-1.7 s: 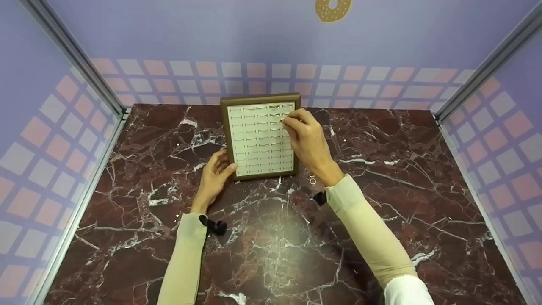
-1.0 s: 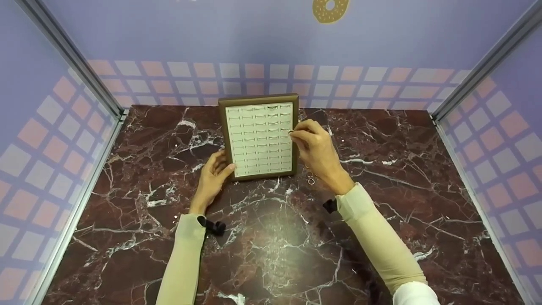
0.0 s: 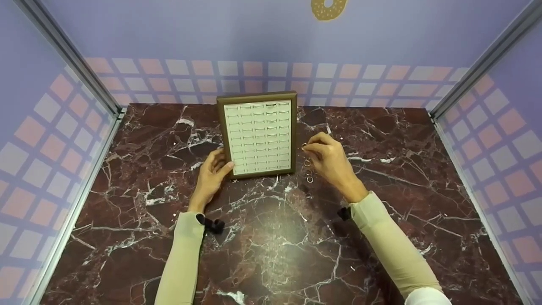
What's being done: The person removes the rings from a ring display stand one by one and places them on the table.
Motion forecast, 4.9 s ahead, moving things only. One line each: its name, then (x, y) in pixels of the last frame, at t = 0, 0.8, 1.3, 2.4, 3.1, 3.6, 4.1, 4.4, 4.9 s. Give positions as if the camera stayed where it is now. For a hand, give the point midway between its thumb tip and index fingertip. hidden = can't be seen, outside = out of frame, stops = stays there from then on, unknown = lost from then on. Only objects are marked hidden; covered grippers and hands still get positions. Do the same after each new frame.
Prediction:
thin silver ring: (304, 147) (315, 161) (318, 168) (316, 178) stops
right hand: (301, 146) (315, 159) (319, 168) (317, 176) (317, 173) (309, 161) (297, 136) (289, 125) (278, 115)

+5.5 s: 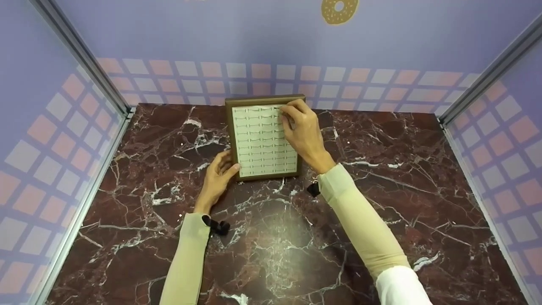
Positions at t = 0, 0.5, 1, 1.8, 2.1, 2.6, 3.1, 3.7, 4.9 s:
dark metal ring: (278, 108) (277, 108) (277, 108) (278, 111) (281, 113) (288, 119) (300, 125) (313, 135) (330, 164)
right hand: (278, 109) (276, 107) (278, 107) (278, 109) (280, 111) (286, 116) (297, 124) (311, 134) (326, 162)

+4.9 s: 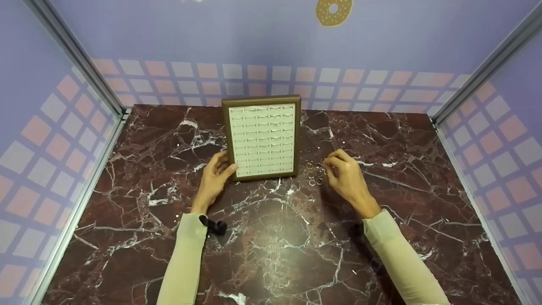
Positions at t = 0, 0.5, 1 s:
dark metal ring: (326, 164) (328, 172) (328, 180)
right hand: (322, 161) (326, 171) (326, 176)

